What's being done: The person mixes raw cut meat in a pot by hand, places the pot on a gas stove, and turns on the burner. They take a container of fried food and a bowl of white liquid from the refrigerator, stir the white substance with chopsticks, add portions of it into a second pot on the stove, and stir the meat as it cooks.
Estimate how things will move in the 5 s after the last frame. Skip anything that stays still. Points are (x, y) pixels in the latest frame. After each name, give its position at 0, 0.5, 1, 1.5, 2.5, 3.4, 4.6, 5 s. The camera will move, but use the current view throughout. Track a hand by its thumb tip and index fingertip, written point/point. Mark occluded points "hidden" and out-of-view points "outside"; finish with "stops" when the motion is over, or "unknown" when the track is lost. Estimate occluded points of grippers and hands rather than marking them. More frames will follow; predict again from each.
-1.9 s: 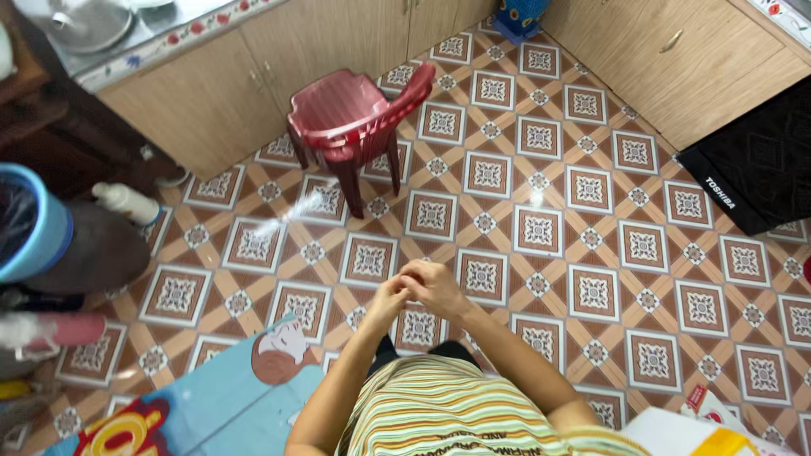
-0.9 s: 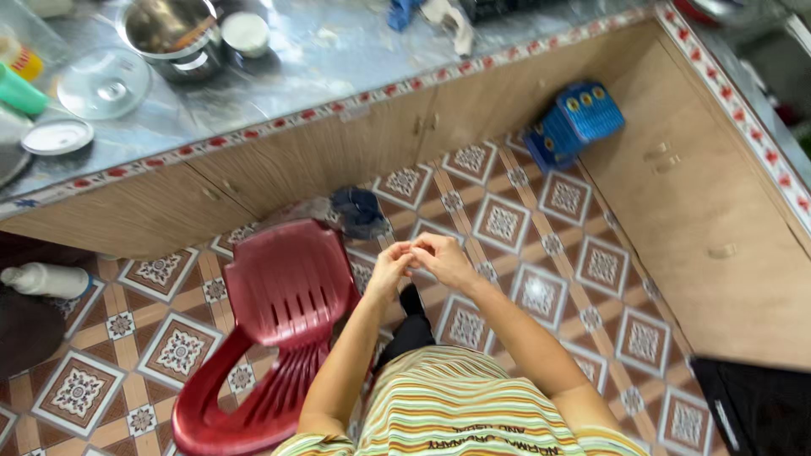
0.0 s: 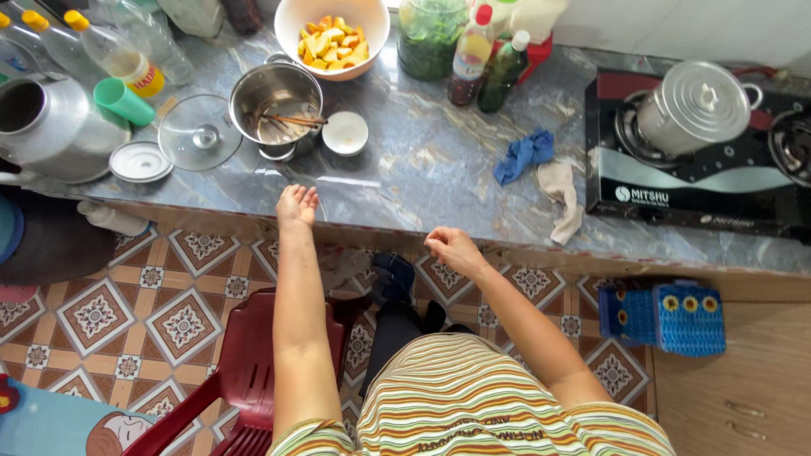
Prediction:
steel pot with two handles: (276, 106) (278, 119) (260, 117) (423, 168) (425, 179) (465, 166) hidden hidden
blue cloth: (523, 156) (523, 156) (523, 156) (523, 156) (547, 230) (532, 199) hidden hidden
beige rag: (560, 199) (560, 199) (560, 199) (560, 199) (536, 199) (524, 173) hidden hidden
left hand: (296, 171)/(295, 168) (286, 163)/(286, 159) (255, 190)/(256, 174) (380, 217)/(388, 208) (382, 228)/(387, 214) (420, 200)/(417, 169) outside outside
right hand: (428, 241)/(427, 245) (429, 224)/(429, 227) (403, 200)/(403, 199) (489, 191)/(494, 183) (533, 260)/(529, 230) (461, 214)/(463, 206) outside outside

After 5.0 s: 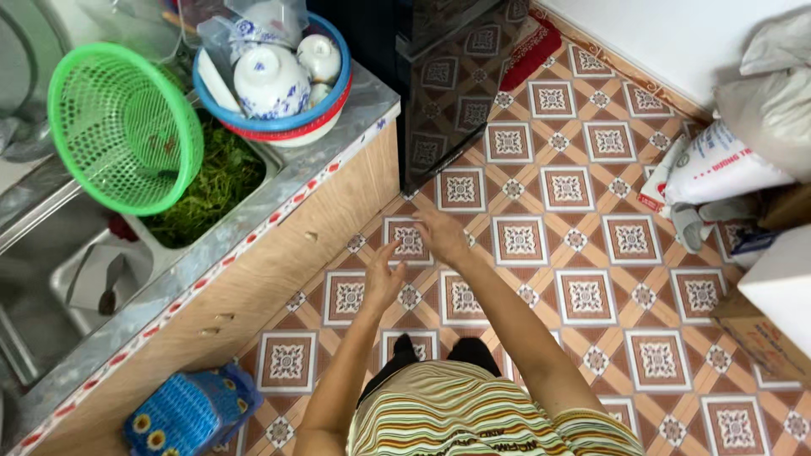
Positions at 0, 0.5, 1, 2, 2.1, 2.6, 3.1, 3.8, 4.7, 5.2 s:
black lower refrigerator door: (456, 114) (456, 114) (470, 102) (521, 85) (527, 79) (531, 69) stops
left hand: (400, 266)/(395, 243) (421, 197)/(417, 184) (419, 205)/(417, 196) (468, 176)/(470, 171) (473, 175)/(476, 171) (450, 123)/(453, 124) (400, 95)/(402, 95) (442, 101)/(445, 97) (410, 9)/(403, 13) outside/(402, 1)
right hand: (418, 229)/(415, 218) (413, 116)/(409, 92) (394, 112)/(396, 101) (550, 174)/(565, 162) (563, 172)/(576, 161) (502, 206)/(508, 194) (452, 168)/(452, 163) (460, 156)/(459, 153) (457, 136)/(454, 137) (464, 144)/(460, 145)

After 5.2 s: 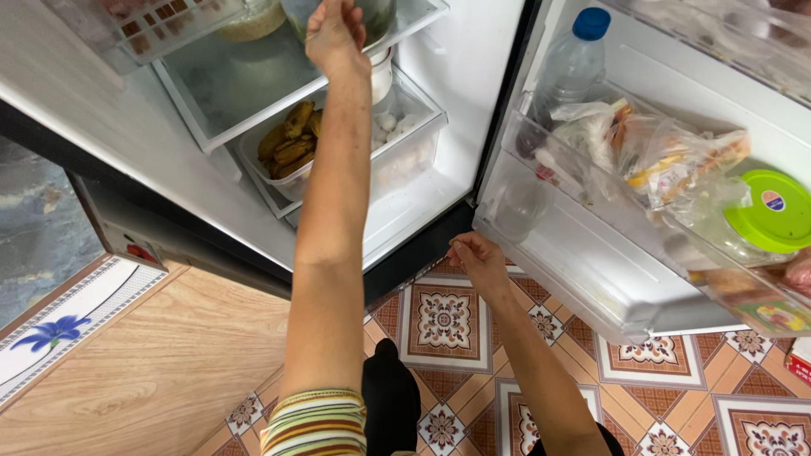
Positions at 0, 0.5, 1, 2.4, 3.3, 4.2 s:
rectangular container of fried food: (289, 142) (306, 140) (330, 144) (482, 247) (441, 147) (300, 147)
round plastic tub of white paste: hidden hidden hidden (309, 143) (366, 256) (378, 372)
round blue-rimmed plastic lid: hidden hidden hidden (304, 130) (364, 250) (378, 371)
left hand: outside (278, 163)/(271, 160) (297, 175)/(291, 166) (309, 156)/(310, 170) (342, 287)/(345, 268) (341, 380)/(351, 360)
right hand: (457, 244)/(451, 245) (421, 229)/(417, 230) (411, 133)/(412, 134) (522, 285)/(534, 260) (483, 176)/(497, 158) (464, 213)/(467, 194)

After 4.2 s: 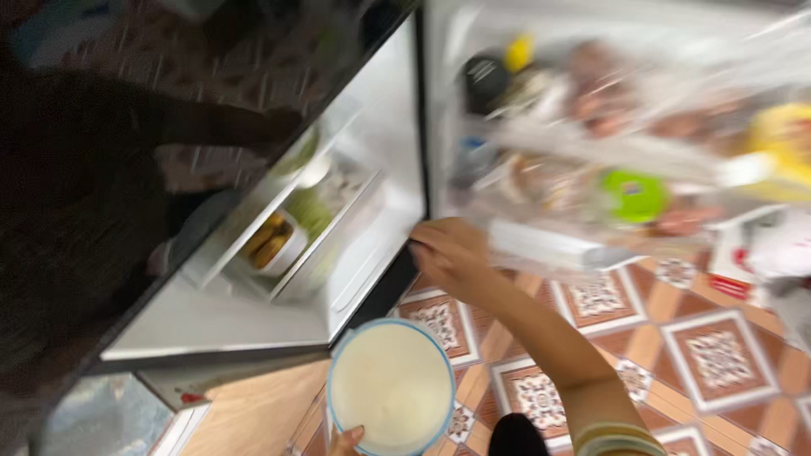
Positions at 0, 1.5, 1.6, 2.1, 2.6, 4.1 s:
black lower refrigerator door: (615, 146) (419, 163) (408, 168) (396, 153) hidden hidden
round plastic tub of white paste: (390, 388) outside outside outside outside hidden
round blue-rimmed plastic lid: (390, 386) outside outside outside outside hidden
left hand: (361, 405)/(365, 383) outside outside outside outside unknown
right hand: (419, 252)/(417, 238) (413, 245)/(462, 195) (387, 238)/(431, 193) (327, 194)/(345, 159) outside unknown

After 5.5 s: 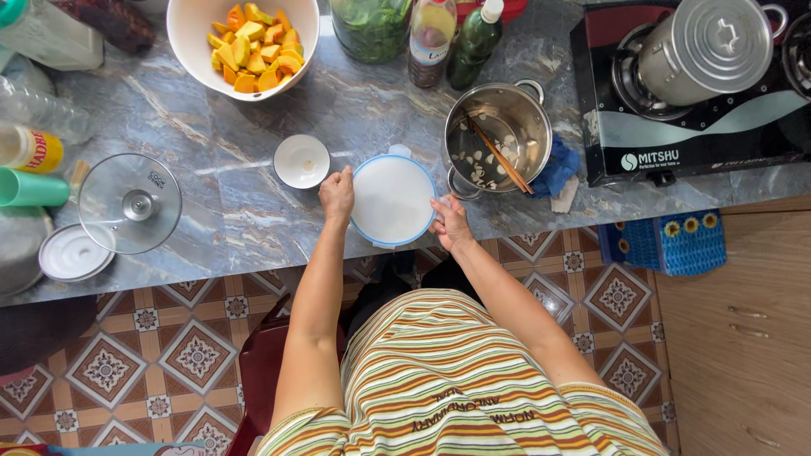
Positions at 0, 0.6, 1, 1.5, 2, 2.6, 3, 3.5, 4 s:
pair of wooden chopsticks: (498, 155) (498, 155) (498, 155) (498, 155) (498, 166) (543, 153) (476, 179) (442, 173) (431, 172)
round plastic tub of white paste: (392, 201) (384, 189) (389, 182) (393, 183) (393, 183) (393, 183) (395, 177) (392, 182) (393, 185)
round blue-rimmed plastic lid: (392, 199) (388, 186) (391, 180) (291, 175) (259, 212) (262, 223) stops
left hand: (349, 161)/(345, 186) (320, 185)/(337, 202) (352, 197)/(354, 213) (252, 218)/(266, 227) (300, 231)/(288, 228) (359, 215)/(346, 208) (370, 201)/(355, 181) (354, 208)/(346, 195) (357, 212)/(351, 198)
right hand: (432, 195)/(440, 200) (399, 220)/(399, 233) (413, 208)/(413, 225) (451, 178)/(445, 169) (499, 175)/(498, 170) (570, 148)/(556, 147) (504, 167)/(492, 170) (457, 171)/(453, 173) (441, 177)/(438, 177)

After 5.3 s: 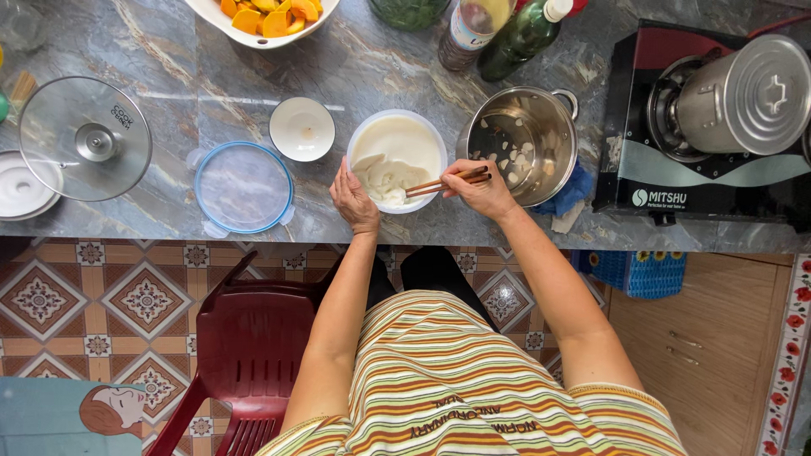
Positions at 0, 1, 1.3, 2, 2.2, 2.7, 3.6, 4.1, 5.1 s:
pair of wooden chopsticks: (447, 182) (433, 174) (423, 165) (437, 172) (439, 181) (403, 157) (437, 185) (431, 177) (432, 192)
right hand: (445, 174)/(441, 178) (430, 173)/(431, 175) (422, 164)/(420, 163) (437, 169)/(438, 172) (437, 172)/(437, 176) (397, 161)/(399, 159) (436, 171)/(438, 178) (429, 166)/(434, 173) (443, 178)/(443, 185)

